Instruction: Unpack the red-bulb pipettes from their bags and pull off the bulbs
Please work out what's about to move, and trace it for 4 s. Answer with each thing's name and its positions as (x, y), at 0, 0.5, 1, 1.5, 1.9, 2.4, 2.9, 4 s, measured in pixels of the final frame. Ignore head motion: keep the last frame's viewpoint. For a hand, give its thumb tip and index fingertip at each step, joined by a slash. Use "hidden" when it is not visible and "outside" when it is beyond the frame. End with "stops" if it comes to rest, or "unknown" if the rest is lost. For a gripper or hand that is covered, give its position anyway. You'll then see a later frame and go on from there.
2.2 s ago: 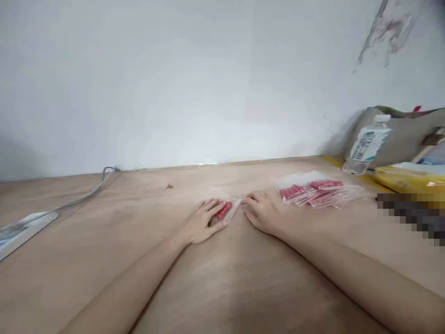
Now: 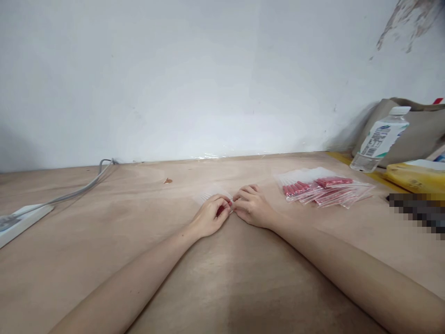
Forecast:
clear zip bag: (217, 204) (215, 202) (220, 206) (227, 211) (226, 210) (227, 212) (226, 212) (226, 208)
pair of red-bulb pipettes: hidden hidden hidden hidden hidden hidden (236, 206) (243, 197)
left hand: (229, 209)/(230, 212) (229, 210)/(228, 215) (212, 196)/(215, 200) (226, 219)/(228, 205) (224, 215)/(222, 202) (226, 221)/(228, 206) (225, 219)/(226, 202) (222, 216)/(223, 202)
right hand: (235, 206)/(234, 210) (231, 208)/(232, 211) (235, 214)/(232, 217) (243, 204)/(239, 200) (244, 223)/(237, 207) (237, 204)/(234, 210) (237, 215)/(235, 208) (244, 201)/(243, 198)

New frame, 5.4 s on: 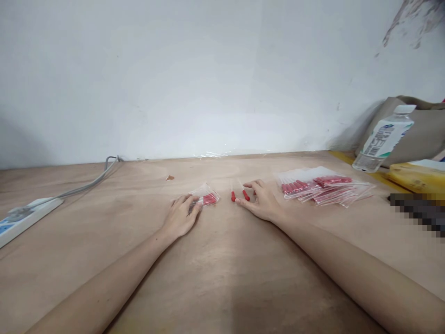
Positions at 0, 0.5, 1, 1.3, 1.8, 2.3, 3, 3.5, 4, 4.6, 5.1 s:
clear zip bag: (203, 197) (207, 222) (207, 221) (205, 221) (203, 220) (200, 216) (153, 213) (140, 207) (153, 201) stops
three red-bulb pipettes: (207, 199) (210, 226) (211, 225) (213, 224) (218, 218) (217, 215) (255, 175) (229, 184) (225, 191) stops
left hand: (200, 203)/(199, 201) (203, 231)/(209, 216) (206, 224)/(208, 215) (205, 222)/(206, 213) (199, 228)/(204, 207) (197, 223)/(200, 209) (185, 213)/(194, 203) (181, 184)/(181, 180) (221, 181)/(225, 186) (231, 199)/(232, 185) (232, 199)/(234, 190)
right hand: (239, 200)/(242, 187) (223, 224)/(217, 227) (220, 235)/(215, 226) (214, 238)/(213, 221) (221, 222)/(213, 217) (224, 219)/(214, 216) (256, 179)/(254, 174) (233, 187)/(225, 185) (230, 190)/(222, 184) (239, 192)/(239, 186) (236, 189)/(233, 190)

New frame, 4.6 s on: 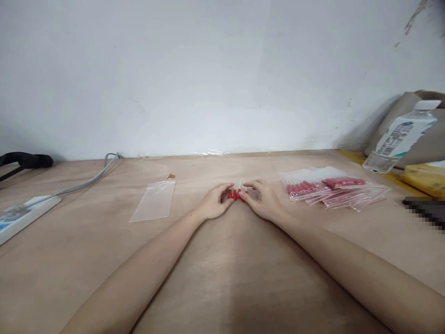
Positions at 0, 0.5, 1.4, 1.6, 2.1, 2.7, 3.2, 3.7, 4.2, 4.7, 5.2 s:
clear zip bag: hidden hidden hidden hidden (294, 185) (298, 187) (265, 235) (250, 231) (248, 226) (248, 229) (250, 230)
left hand: (234, 200)/(235, 185) (235, 199)/(238, 190) (224, 196)/(227, 190) (229, 200)/(231, 193) (229, 198)/(227, 184) (180, 210)/(171, 202) (188, 212)/(186, 204) (230, 218)/(225, 221) (231, 219)/(228, 215) (230, 219)/(225, 214) (228, 221)/(224, 214)
right hand: (243, 192)/(243, 186) (240, 189)/(237, 189) (238, 201)/(240, 190) (238, 199)/(237, 191) (240, 193)/(242, 186) (281, 208)/(289, 191) (256, 245)/(249, 219) (232, 230)/(227, 219) (238, 215)/(227, 207) (230, 218)/(224, 219) (234, 219)/(224, 217)

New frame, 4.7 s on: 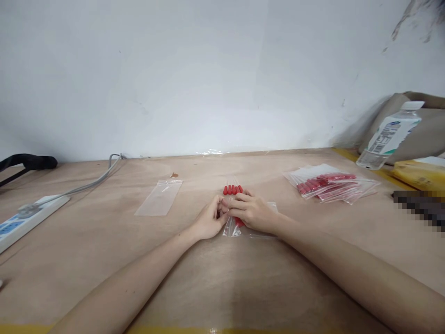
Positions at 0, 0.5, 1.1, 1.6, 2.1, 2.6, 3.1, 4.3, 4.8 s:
clear zip bag: (250, 221) (251, 222) (249, 221) (247, 217) (248, 215) (249, 216) (242, 218) stops
three red-bulb pipettes: hidden hidden hidden hidden (237, 215) (228, 217) (210, 207) (217, 188) (216, 185)
left hand: (232, 213)/(228, 209) (231, 215)/(227, 209) (223, 214)/(231, 209) (234, 215)/(238, 210) (235, 215)/(242, 207) (230, 222)/(240, 214) (205, 211)/(209, 205) (220, 194)/(215, 183) (221, 194)/(224, 184)
right hand: (232, 212)/(226, 213) (236, 213)/(227, 211) (245, 200)/(245, 203) (247, 214)/(246, 205) (249, 223)/(245, 209) stops

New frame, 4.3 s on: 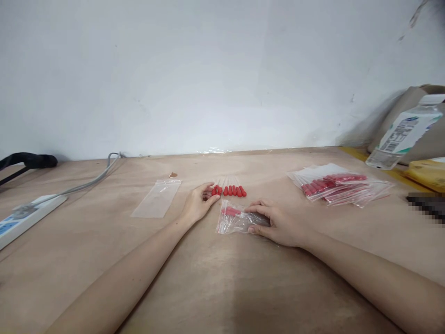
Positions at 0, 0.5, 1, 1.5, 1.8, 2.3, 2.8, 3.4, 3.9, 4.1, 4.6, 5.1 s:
clear zip bag: (243, 220) (242, 219) (242, 219) (242, 219) (243, 222) (245, 222) (246, 222) (247, 222) (246, 221) (247, 222) (246, 228) (253, 220)
pair of red-bulb pipettes: (236, 212) (236, 213) (236, 212) (236, 213) (236, 214) (234, 217) (220, 210) (197, 176) (208, 188) stops
left hand: (220, 195)/(215, 183) (221, 195)/(225, 184) (209, 188)/(212, 185) (217, 191)/(216, 190) (214, 190)/(211, 186) (230, 221)/(234, 215) (215, 208)/(214, 204) (193, 183)/(198, 176) (210, 196)/(207, 184) (208, 195)/(206, 185) (227, 238)/(239, 219) (220, 212)/(229, 198)
right hand: (251, 230)/(244, 212) (250, 230)/(243, 212) (251, 229)/(244, 212) (250, 230)/(243, 212) (253, 231)/(242, 213) (255, 233)/(241, 216) (256, 232)/(244, 215) (257, 232)/(245, 215) (257, 232)/(245, 215) (257, 235)/(244, 215) (255, 241)/(242, 215) (312, 179)/(315, 170)

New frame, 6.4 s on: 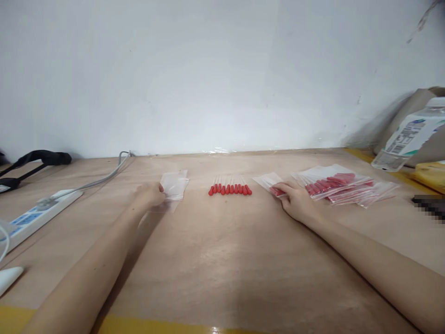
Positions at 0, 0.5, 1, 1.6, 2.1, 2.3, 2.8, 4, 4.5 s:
clear zip bag: (273, 186) (237, 215) (227, 220) (226, 221) (227, 222) (226, 221) (225, 218) stops
left hand: (161, 194)/(162, 191) (208, 184)/(207, 175) (236, 239)/(244, 208) (241, 218)/(252, 217) (240, 218)/(251, 222) (239, 216)/(251, 220) (243, 215)/(249, 220) (242, 215)/(245, 219) (237, 206)/(243, 205)
right hand: (286, 194)/(272, 186) (251, 206)/(249, 199) (261, 217)/(254, 213) (251, 225)/(251, 215) (257, 237)/(252, 230) (252, 238)/(250, 231) (251, 228)/(252, 229) (255, 216)/(251, 224) (253, 213)/(245, 211)

